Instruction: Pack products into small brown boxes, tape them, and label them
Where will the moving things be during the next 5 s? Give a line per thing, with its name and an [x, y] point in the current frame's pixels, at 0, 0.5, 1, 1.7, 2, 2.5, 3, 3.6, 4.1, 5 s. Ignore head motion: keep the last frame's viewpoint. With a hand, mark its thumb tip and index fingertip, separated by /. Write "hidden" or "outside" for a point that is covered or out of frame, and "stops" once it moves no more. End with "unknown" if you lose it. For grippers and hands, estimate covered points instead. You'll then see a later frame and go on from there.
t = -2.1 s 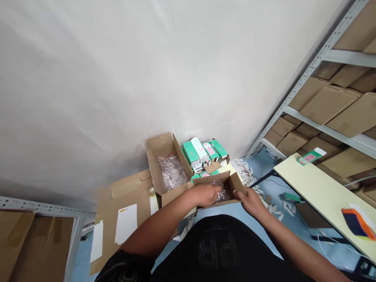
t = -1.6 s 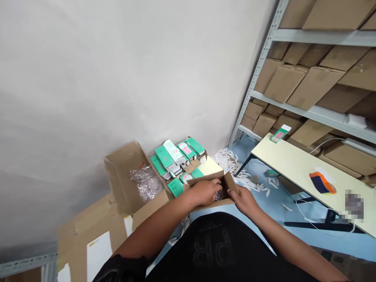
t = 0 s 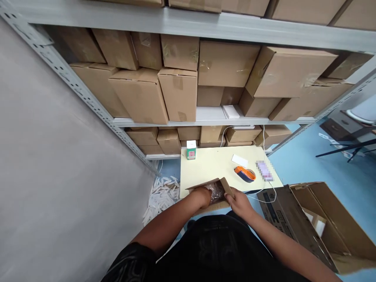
small brown cardboard box: [211, 194] [217, 173] [218, 163] [223, 161] stops
clear bubble wrap piece: [217, 193] [217, 174] [217, 164] [221, 160] hidden hidden hidden hidden hidden hidden
green and white product carton: [191, 150] [191, 150] [189, 147] [215, 155] [219, 164] [217, 166] stops
right hand: [226, 193]/[226, 196] [231, 173]/[230, 177] [232, 164]/[230, 169] [234, 152]/[231, 156] [233, 160]/[235, 165] [231, 163]/[232, 166] [231, 164]/[233, 157] [223, 166]/[219, 154] stops

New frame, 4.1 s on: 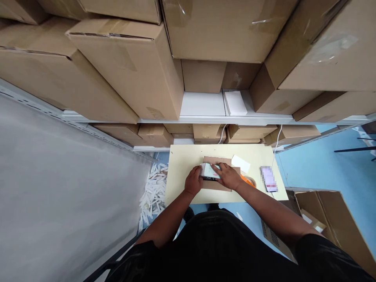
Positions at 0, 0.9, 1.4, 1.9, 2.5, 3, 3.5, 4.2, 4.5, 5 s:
green and white product carton: [213, 172] [215, 172] [217, 173] [213, 174] [214, 173] [214, 174] [212, 174] [216, 176] [217, 181] [216, 181]
left hand: [200, 178]/[202, 166] [200, 178]/[203, 166] [200, 177]/[203, 165] [202, 178]/[204, 168] [203, 178]/[206, 170] [205, 174]/[207, 165] [203, 174]/[207, 167] [202, 178]/[205, 170] [204, 180]/[203, 174] [204, 181]/[200, 173]
right hand: [217, 179]/[211, 164] [218, 179]/[212, 165] [212, 179]/[204, 165] [213, 180]/[207, 169] [215, 179]/[208, 166] [216, 182]/[209, 168] [213, 182]/[206, 171] [220, 178]/[220, 163] [226, 176]/[234, 165] [226, 177]/[231, 168]

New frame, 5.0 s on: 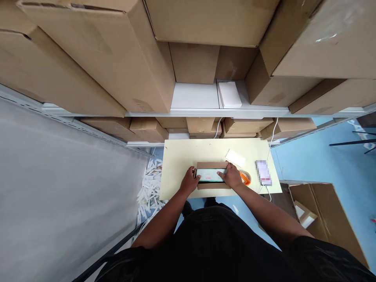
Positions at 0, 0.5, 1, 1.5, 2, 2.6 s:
small brown cardboard box: [211, 179] [205, 179] [204, 179] [204, 177] [204, 181] [205, 181]
green and white product carton: [210, 175] [206, 178] [205, 179] [204, 177] [203, 178] hidden
left hand: [199, 176]/[195, 168] [191, 181]/[183, 177] [191, 191]/[195, 185] [190, 186]/[188, 169] [191, 184]/[191, 177] [193, 186]/[195, 183]

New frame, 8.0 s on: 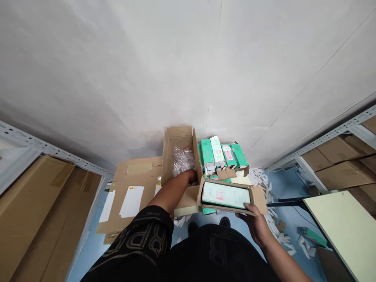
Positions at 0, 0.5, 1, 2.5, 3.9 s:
small brown cardboard box: [227, 200] [227, 199] [225, 199] [223, 204] [221, 205]
crumpled bubble wrap bundle: [183, 161] [183, 161] [181, 162] [173, 162] [177, 159]

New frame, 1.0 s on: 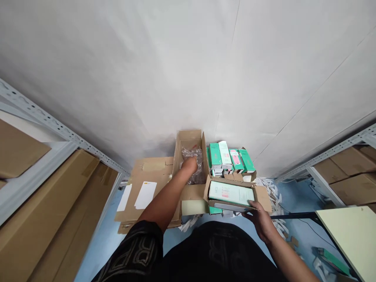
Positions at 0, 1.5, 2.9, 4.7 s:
left hand: [197, 166]/[197, 163] [181, 153]/[177, 146] [184, 159]/[178, 157] [207, 178]/[206, 174]

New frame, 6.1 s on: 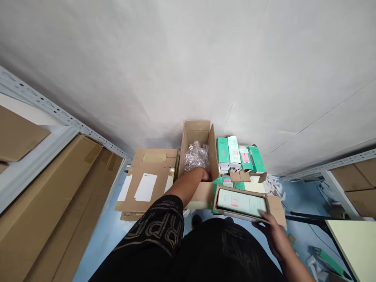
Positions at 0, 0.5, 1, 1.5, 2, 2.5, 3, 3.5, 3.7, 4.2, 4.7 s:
small brown cardboard box: [242, 204] [240, 202] [236, 201] [236, 201] [237, 202] [244, 209] [274, 227] outside outside outside outside
green and white product carton: [241, 202] [239, 200] [236, 197] [236, 199] [237, 200] [247, 207] [284, 230] outside outside outside outside
clear bubble wrap piece: hidden hidden [205, 164] [195, 158] [188, 159] [237, 199] [280, 223] outside outside outside outside
right hand: [261, 212]/[261, 206] [259, 208]/[260, 202] [254, 203]/[255, 200] [256, 205]/[257, 200] [257, 206]/[257, 200] [259, 217]/[261, 206] [303, 245]/[301, 230] outside outside outside outside

